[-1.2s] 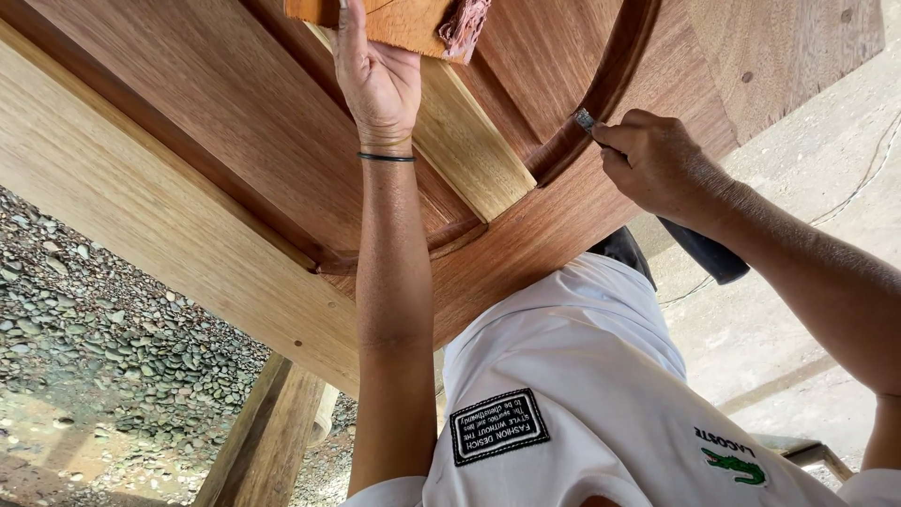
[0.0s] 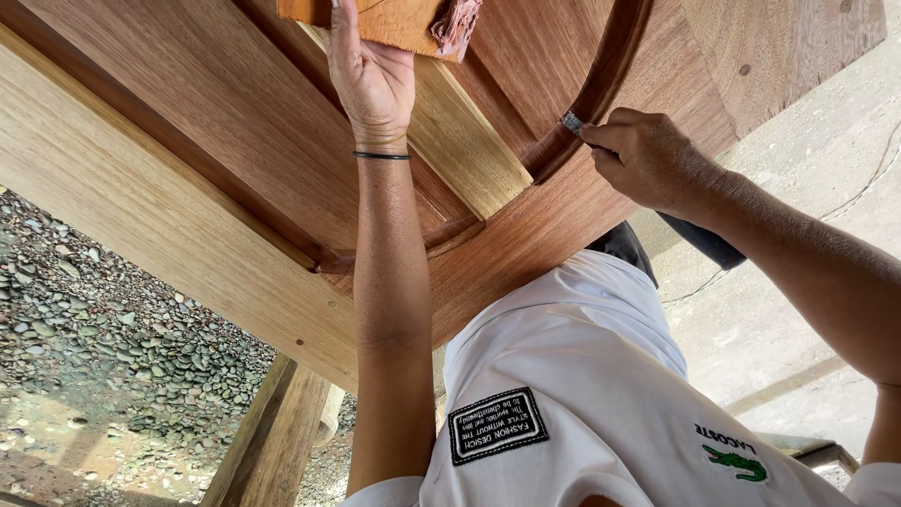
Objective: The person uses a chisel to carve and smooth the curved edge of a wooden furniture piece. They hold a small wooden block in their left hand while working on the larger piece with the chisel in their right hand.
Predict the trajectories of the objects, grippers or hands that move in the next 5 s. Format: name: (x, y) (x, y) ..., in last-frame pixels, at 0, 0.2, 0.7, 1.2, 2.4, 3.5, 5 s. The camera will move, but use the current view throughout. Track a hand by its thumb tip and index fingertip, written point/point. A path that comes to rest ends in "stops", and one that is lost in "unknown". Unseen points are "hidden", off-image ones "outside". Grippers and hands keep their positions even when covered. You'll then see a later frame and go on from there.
black-handled chisel: (672, 220) (670, 220) (670, 224) (666, 227) (606, 196) (674, 200) (674, 208)
left hand: (367, 20)/outside (341, 12)/outside stops
right hand: (595, 148)/(578, 130) (593, 154)/(574, 132) (592, 152)/(572, 133) (591, 159)/(585, 156) (541, 120)/(534, 90) (619, 146)/(606, 122) (604, 138)/(589, 124)

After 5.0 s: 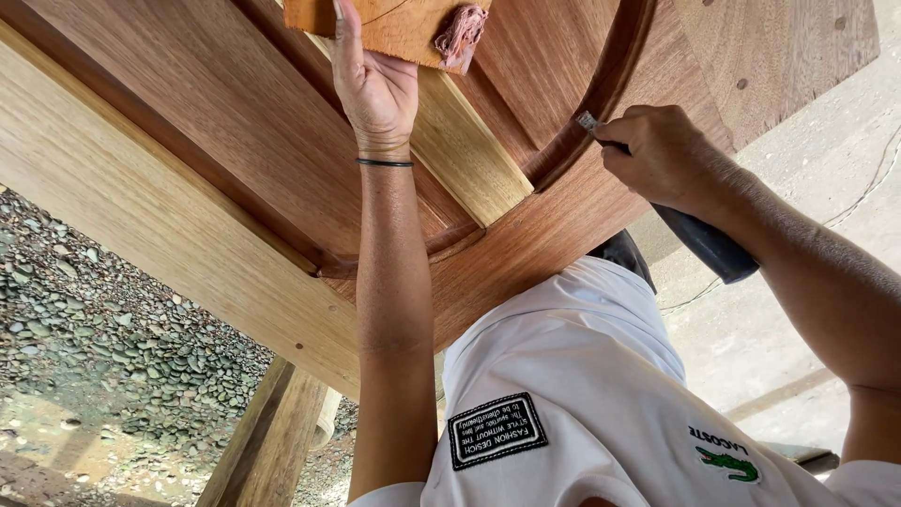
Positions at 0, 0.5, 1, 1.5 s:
black-handled chisel: (673, 217) (680, 224) (674, 212) (610, 219)
right hand: (604, 147)/(589, 133) (604, 150)/(593, 133) (605, 145)/(590, 130) (585, 149)/(578, 144)

